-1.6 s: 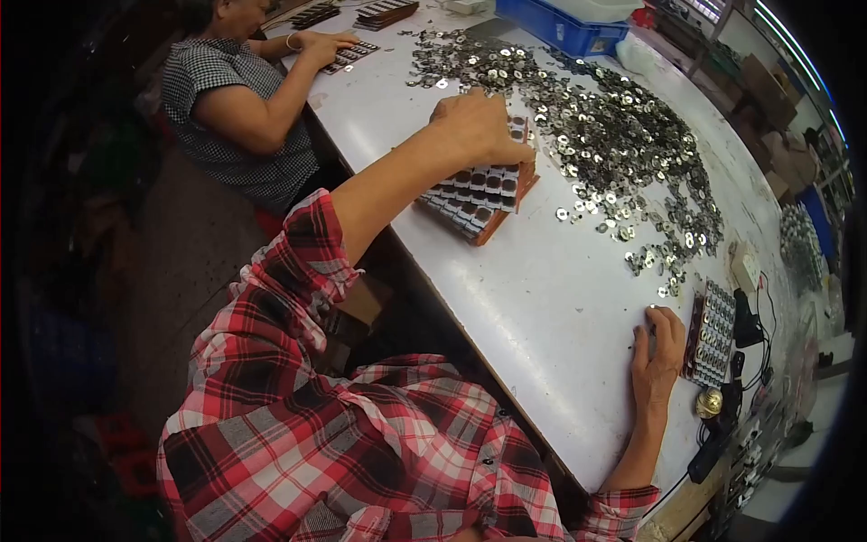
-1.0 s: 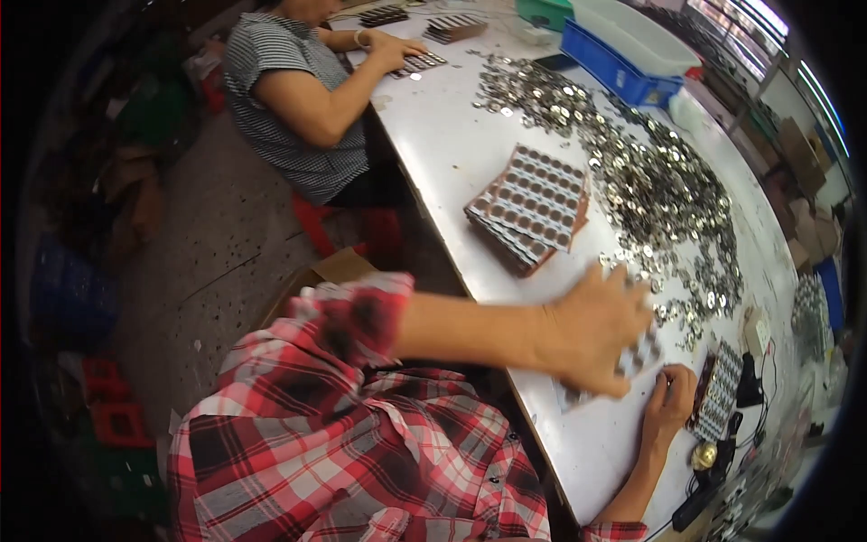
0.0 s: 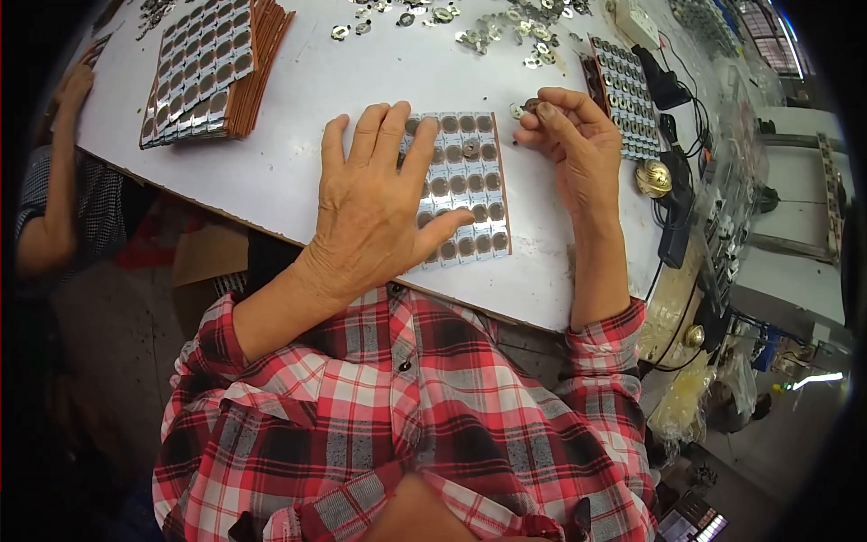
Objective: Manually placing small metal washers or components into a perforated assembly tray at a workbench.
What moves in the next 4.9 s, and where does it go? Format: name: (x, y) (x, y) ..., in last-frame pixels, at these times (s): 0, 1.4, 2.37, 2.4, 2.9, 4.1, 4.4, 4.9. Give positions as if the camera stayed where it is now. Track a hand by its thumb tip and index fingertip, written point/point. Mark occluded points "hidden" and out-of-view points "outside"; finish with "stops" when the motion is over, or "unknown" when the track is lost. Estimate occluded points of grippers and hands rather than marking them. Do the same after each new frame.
pale blue circuit board with round pads: (444, 187) (464, 173) (461, 173) (461, 173) (460, 170) (445, 170) (451, 184) (450, 185)
small round metal clip: (531, 104) (517, 119) (490, 146) (486, 147) (411, 139) (379, 132) (384, 151) (384, 151)
left hand: (456, 215)/(429, 125) (466, 130)/(461, 123) (478, 155)/(463, 157) (478, 157)/(462, 159) (455, 263)/(448, 207) (462, 263)/(451, 227) (472, 267)/(456, 239) (466, 274)/(452, 237)
right hand: (544, 105)/(537, 92) (516, 112)/(511, 104) (497, 135)/(488, 120) (497, 134)/(489, 119) (446, 122)/(445, 110) (409, 128)/(409, 123) (417, 145)/(411, 137) (528, 123)/(515, 106)

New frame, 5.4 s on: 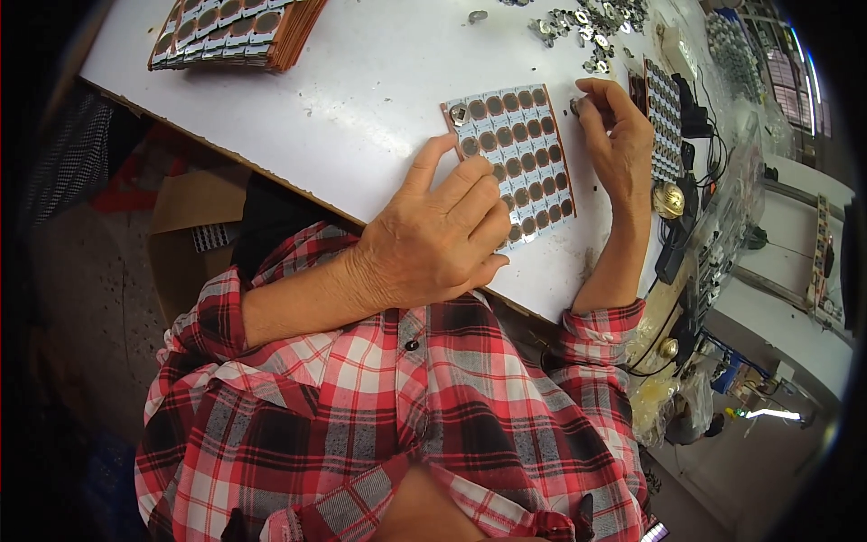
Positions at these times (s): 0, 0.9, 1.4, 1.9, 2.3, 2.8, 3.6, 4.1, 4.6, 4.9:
small round metal clip: (577, 106) (535, 103) (485, 112) (482, 114) stops
right hand: (579, 101)/(579, 90) (549, 98)/(546, 86) (494, 102)/(496, 95) (501, 118)/(497, 106) (496, 120)/(491, 108) (497, 120)/(492, 108) (497, 116)/(495, 108) (502, 112)/(502, 103) (503, 113)/(505, 107) (504, 118)/(504, 114)

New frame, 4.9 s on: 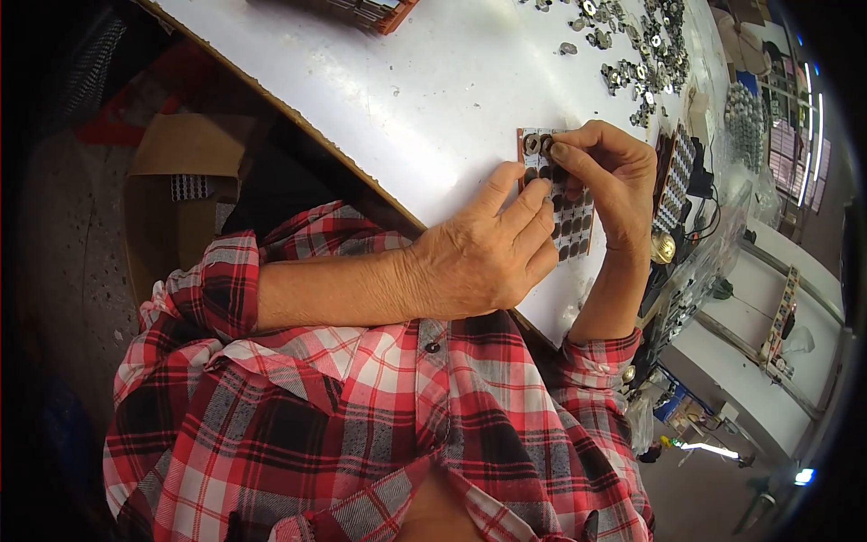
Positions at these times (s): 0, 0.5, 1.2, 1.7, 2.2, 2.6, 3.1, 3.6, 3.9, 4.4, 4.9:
small round metal clip: (568, 49) (568, 49) (562, 50) (605, 121) (560, 136) (559, 136) (559, 137) (556, 135) (554, 132) (553, 131) (540, 144)
right hand: (555, 146)/(555, 142) (559, 144)/(562, 137) (572, 49)/(574, 49) (607, 124)/(599, 114) (570, 142)/(565, 135) (562, 140)/(561, 124) (561, 142)/(573, 120) (560, 144)/(571, 124) (561, 144)/(565, 128) (603, 165)/(606, 149) (556, 151)/(559, 146)

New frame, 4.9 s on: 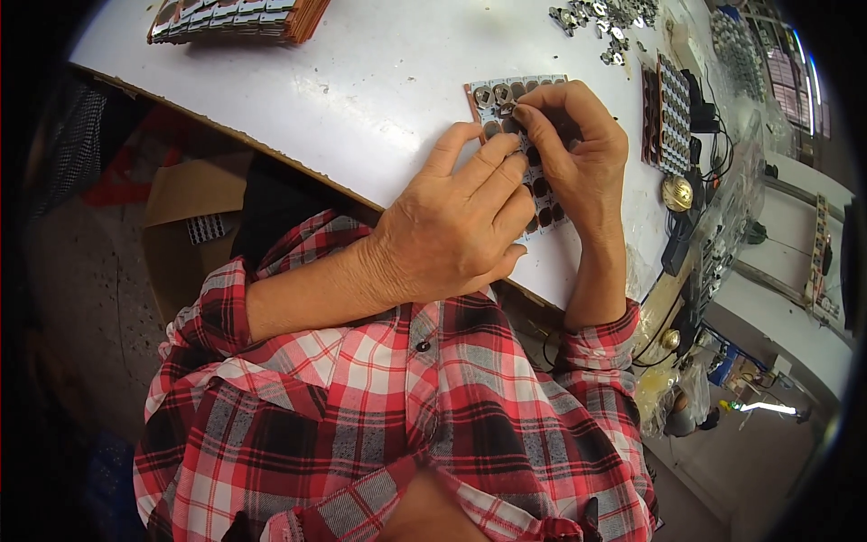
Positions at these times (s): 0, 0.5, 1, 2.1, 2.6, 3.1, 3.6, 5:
pale blue circuit board with round pads: (531, 157) (531, 157) (531, 157) (531, 157) (531, 157) (532, 168) (526, 162) (534, 176)
small round metal clip: (509, 110) (514, 126) (520, 141) (537, 113) (528, 96) (522, 105) stops
left hand: (510, 248)/(515, 200) (482, 166)/(493, 137) (501, 151)/(507, 139) (501, 155)/(507, 131) (496, 264)/(515, 187) (505, 266)/(517, 189) (504, 259)/(514, 182) (503, 267)/(517, 193)
right hand: (525, 112)/(527, 105) (521, 128)/(526, 118) (531, 148)/(525, 131) (548, 106)/(546, 92) (541, 96)/(543, 82) (530, 111)/(530, 98) (604, 105)/(605, 90) (567, 116)/(557, 107)

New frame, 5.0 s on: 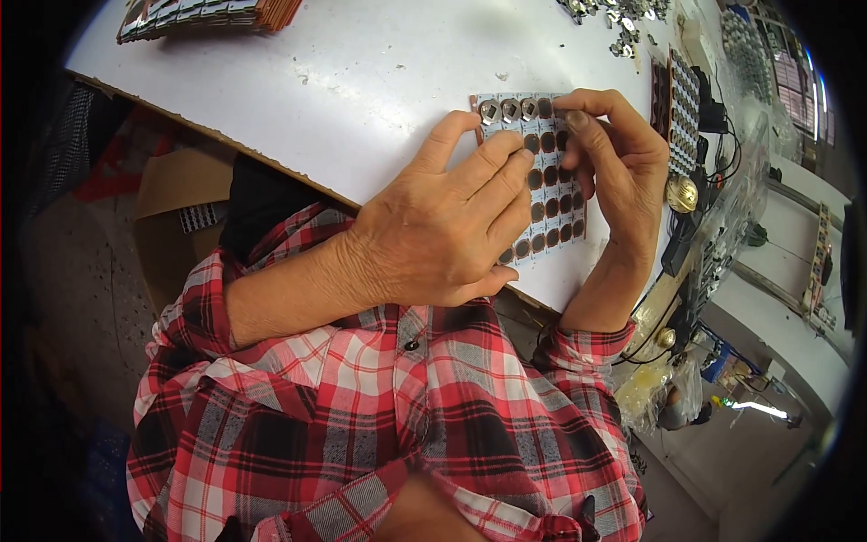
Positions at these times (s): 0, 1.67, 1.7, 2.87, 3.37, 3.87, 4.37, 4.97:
small round metal clip: (561, 115) (542, 96) stops
small round metal clip: hidden (611, 108) (611, 108) (578, 107) (561, 102) (560, 100) (555, 91) (555, 91)
small round metal clip: hidden hidden hidden hidden hidden hidden (617, 47) (588, 94)
right hand: (572, 112)/(561, 101) (633, 115)/(633, 107) (629, 113)/(628, 106) (580, 107)/(575, 94) (568, 102)/(568, 86) (558, 109)/(556, 100) (613, 56)/(618, 44) (588, 93)/(583, 85)

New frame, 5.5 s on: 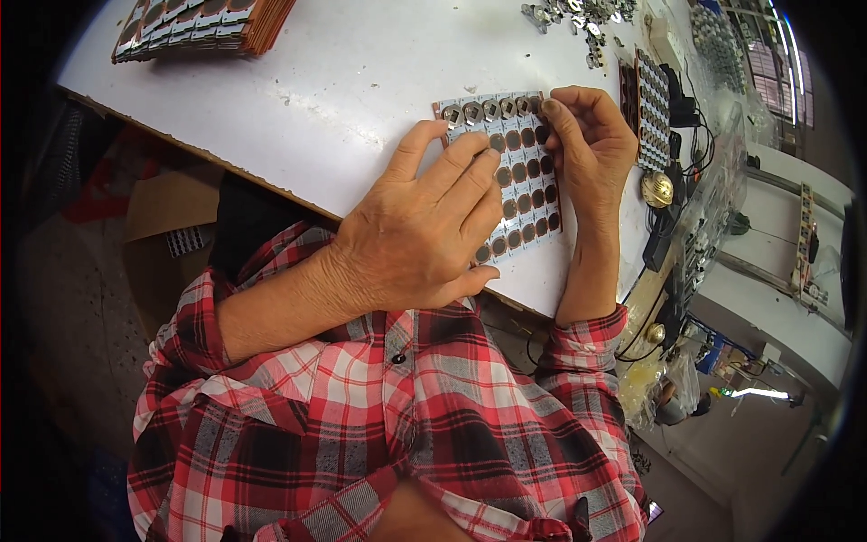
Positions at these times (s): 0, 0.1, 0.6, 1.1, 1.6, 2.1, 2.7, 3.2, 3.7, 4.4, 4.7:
pale blue circuit board with round pads: (501, 176) (501, 176) (501, 176) (501, 176) (498, 159) (491, 152) stops
small round metal clip: (539, 103) (538, 103) (536, 104) (524, 75) stops
small round metal clip: hidden hidden hidden hidden (582, 73) (576, 138) (575, 138) (578, 145) (578, 141) (497, 164) (496, 156)
left hand: (482, 272)/(487, 188) (483, 271)/(487, 188) (481, 273)/(487, 191) (483, 265)/(487, 185) (488, 256)/(486, 179) (479, 247)/(478, 170) (474, 246)/(477, 168) (478, 246)/(479, 168) (477, 246)/(479, 167) (476, 177)/(464, 177) (469, 176)/(463, 166)
right hand: (548, 101)/(551, 92) (545, 99)/(551, 92) (546, 105)/(545, 93) (551, 89)/(548, 72) (584, 67)/(592, 56) (612, 136)/(619, 124) (582, 138)/(586, 132) (614, 124)/(607, 122) (591, 144)/(589, 130) (517, 166)/(497, 157) (522, 158)/(505, 133)

